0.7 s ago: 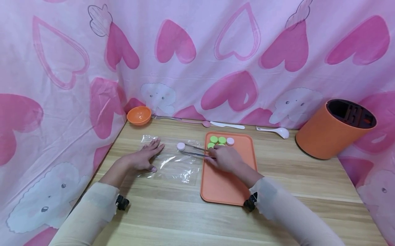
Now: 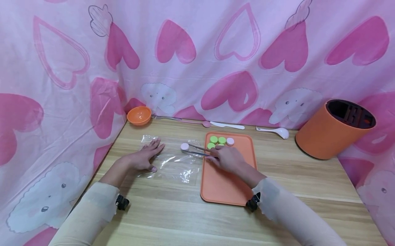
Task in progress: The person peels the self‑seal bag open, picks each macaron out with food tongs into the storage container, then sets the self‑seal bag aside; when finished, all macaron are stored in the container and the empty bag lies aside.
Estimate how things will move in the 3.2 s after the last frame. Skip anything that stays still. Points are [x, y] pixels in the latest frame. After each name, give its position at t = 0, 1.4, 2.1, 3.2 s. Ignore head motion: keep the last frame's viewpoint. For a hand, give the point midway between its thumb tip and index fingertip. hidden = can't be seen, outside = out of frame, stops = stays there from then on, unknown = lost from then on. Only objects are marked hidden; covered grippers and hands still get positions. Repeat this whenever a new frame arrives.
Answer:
metal food tongs: [201, 152] [236, 153] [249, 155] [266, 157]
pink macaron: [185, 147] [216, 145] [231, 147] [230, 148]
right hand: [209, 158] [243, 159] [257, 163] [275, 168]

